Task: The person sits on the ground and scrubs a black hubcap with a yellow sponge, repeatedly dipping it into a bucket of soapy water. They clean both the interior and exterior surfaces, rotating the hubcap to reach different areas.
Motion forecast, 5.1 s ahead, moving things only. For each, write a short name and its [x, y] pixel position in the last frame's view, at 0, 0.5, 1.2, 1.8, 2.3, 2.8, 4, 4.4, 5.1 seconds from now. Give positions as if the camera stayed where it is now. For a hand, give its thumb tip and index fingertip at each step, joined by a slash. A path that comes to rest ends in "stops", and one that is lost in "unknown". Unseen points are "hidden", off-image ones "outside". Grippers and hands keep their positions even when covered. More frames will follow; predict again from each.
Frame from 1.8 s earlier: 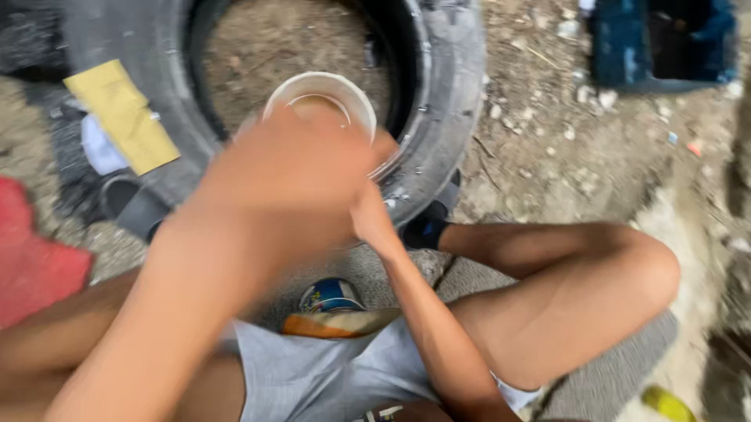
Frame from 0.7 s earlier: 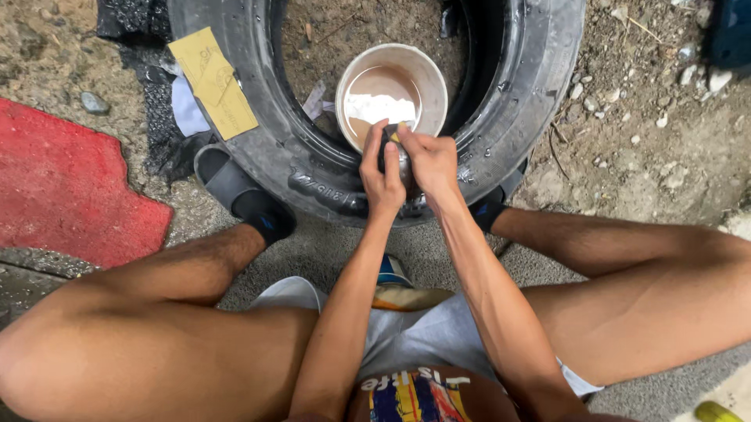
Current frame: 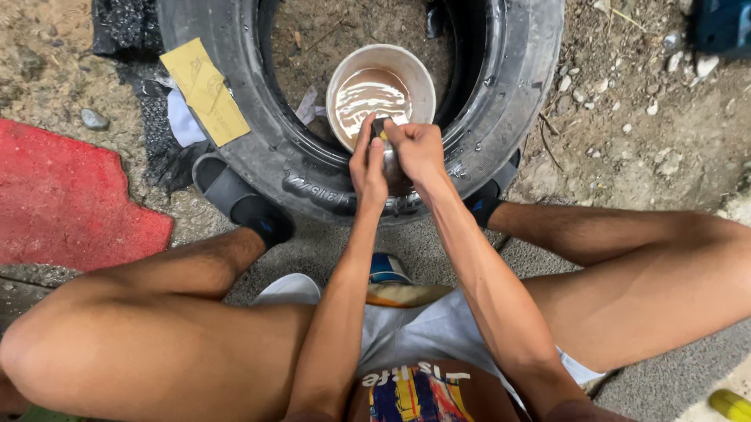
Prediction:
black round metal hubcap: [386, 147] [368, 56] outside outside outside outside outside outside outside
small yellow scrubbing pad: [384, 135] [379, 108] [389, 52] outside outside [449, 35] outside [397, 21] [412, 19]
left hand: [374, 139]/[371, 112] [324, 29]/[364, 9] outside outside outside outside outside outside outside
right hand: [387, 124]/[388, 151] [380, 118]/[382, 106] [391, 83]/[406, 54] [423, 30]/outside [417, 37]/outside [444, 70]/[464, 17] [383, 19]/outside [395, 44]/[392, 17] [430, 38]/[418, 26]

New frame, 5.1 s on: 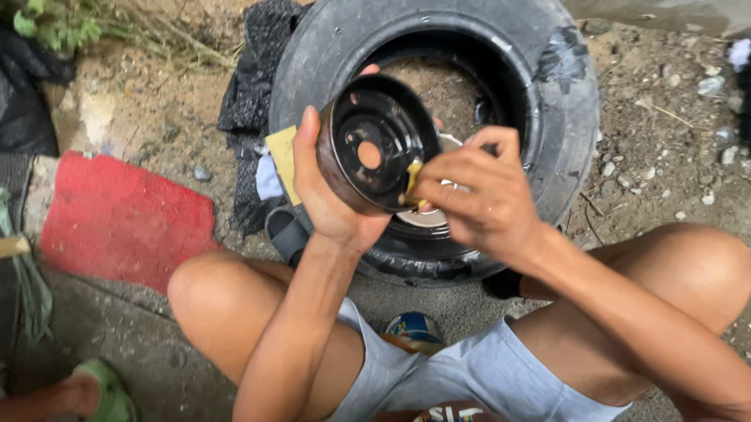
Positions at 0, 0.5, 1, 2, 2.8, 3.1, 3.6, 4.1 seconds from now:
black round metal hubcap: [377, 143] [383, 150] [429, 150] [409, 144] [407, 145] [407, 148] [415, 153] [415, 149]
small yellow scrubbing pad: [413, 182] [404, 205] [421, 187] [435, 196] [445, 193] [491, 172] [516, 121] [478, 185]
left hand: [307, 113]/[371, 75] [312, 126]/[370, 113] [393, 162]/[406, 123] [355, 115]/[398, 116] [338, 124]/[396, 113] [337, 121]/[409, 70] [387, 158]/[408, 75] [381, 159]/[400, 72]
right hand: [427, 190]/[414, 189] [410, 218]/[411, 197] [416, 200]/[426, 194] [434, 204]/[437, 187] [456, 195]/[448, 188] [501, 182]/[484, 166] [578, 101]/[521, 115] [453, 181]/[458, 166]

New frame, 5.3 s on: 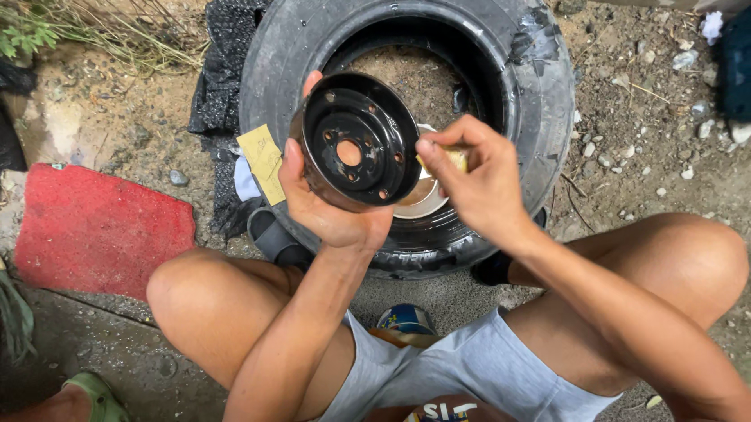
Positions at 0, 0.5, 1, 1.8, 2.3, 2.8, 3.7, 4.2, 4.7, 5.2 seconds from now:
black round metal hubcap: [357, 141] [366, 142] [391, 169] [440, 200] [425, 163] [414, 138] [399, 114] [391, 114] [372, 121] [341, 126]
small yellow scrubbing pad: [446, 161] [424, 196] [451, 151] [476, 120] [462, 115] [451, 114] hidden hidden hidden [374, 171]
left hand: [290, 145]/[316, 81] [290, 131]/[338, 82] [318, 134]/[397, 120] [397, 164]/[451, 143] [394, 155]/[410, 87] [437, 156]/[380, 77] [419, 122]/[375, 61] [377, 112]/[369, 60] [311, 110]/[343, 63] [265, 115]/[297, 63]
right hand: [413, 155]/[419, 159] [401, 187]/[400, 182] [443, 137]/[441, 124] [471, 85]/[466, 83] [448, 135]/[464, 105] [451, 98]/[443, 104] [431, 127]/[415, 105] [415, 162]/[414, 123] [379, 193]/[372, 162] [392, 197]/[382, 162]

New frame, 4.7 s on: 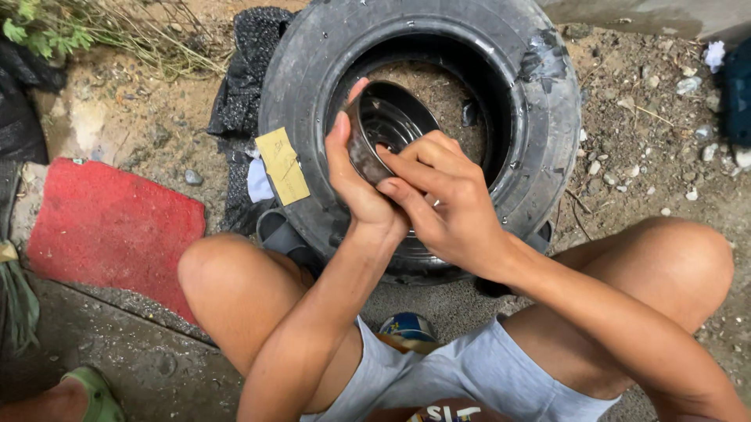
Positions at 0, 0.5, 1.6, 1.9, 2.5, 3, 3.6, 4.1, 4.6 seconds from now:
black round metal hubcap: [387, 129] [358, 133] [396, 163] [421, 167] [419, 182] [422, 182] [435, 169] [379, 186] [368, 186]
small yellow scrubbing pad: hidden [388, 174] [443, 169] [556, 101] [584, 112] [560, 115] [534, 119] hidden hidden
left hand: [332, 116]/[364, 76] [290, 119]/[322, 74] [350, 129]/[395, 102] [436, 139]/[422, 125] [413, 203]/[443, 182] [415, 193]/[440, 179] [447, 187]/[435, 143] [345, 183]/[359, 157] [334, 182]/[347, 159]
right hand: [391, 196]/[386, 166] [403, 200]/[396, 166] [476, 169]/[445, 156] [561, 93]/[534, 87] [597, 109]/[570, 92] [573, 141]/[547, 129] [511, 114]/[546, 129] [431, 179]/[429, 172] [385, 186]/[392, 187]

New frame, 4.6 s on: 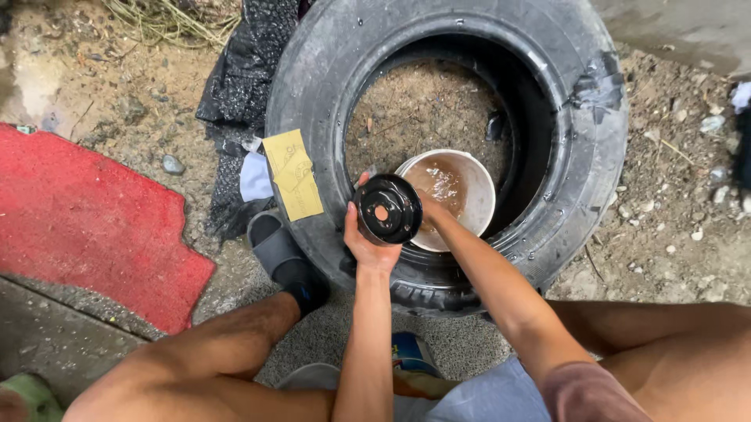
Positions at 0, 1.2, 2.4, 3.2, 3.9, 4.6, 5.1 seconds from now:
black round metal hubcap: [387, 210] [430, 251] [433, 255] [435, 259] [432, 255] [423, 260] [425, 259]
small yellow scrubbing pad: hidden hidden [427, 279] [426, 288] [449, 269] [432, 279] [443, 268]
left hand: [349, 202]/[364, 174] [444, 235]/[452, 216] [448, 242]/[458, 225] [448, 240]/[458, 222] [437, 239]/[441, 216] [414, 242]/[428, 220] [425, 243]/[435, 220]
right hand: [396, 200]/[402, 200] [438, 270]/[435, 254] [438, 297]/[430, 272] [436, 297]/[425, 283] [449, 246]/[453, 263] [428, 277]/[442, 270] [434, 265]/[442, 267]

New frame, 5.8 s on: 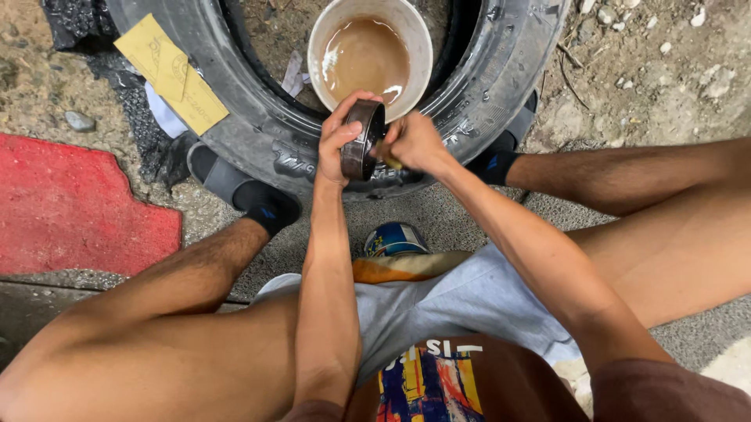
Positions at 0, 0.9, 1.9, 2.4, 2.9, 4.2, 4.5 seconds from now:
black round metal hubcap: [364, 140] [360, 135] [362, 133] [355, 123] [414, 126] outside outside
small yellow scrubbing pad: [391, 158] [386, 162] [393, 157] [398, 139] hidden outside outside
left hand: [354, 129]/[370, 97] [342, 117]/[361, 85] [353, 116]/[369, 82] [320, 97]/[350, 73] [356, 101]/[401, 81] outside outside
right hand: [374, 153]/[391, 151] [370, 145]/[389, 150] [374, 145]/[394, 149] [382, 146]/[401, 138] [422, 81]/[431, 60] outside outside

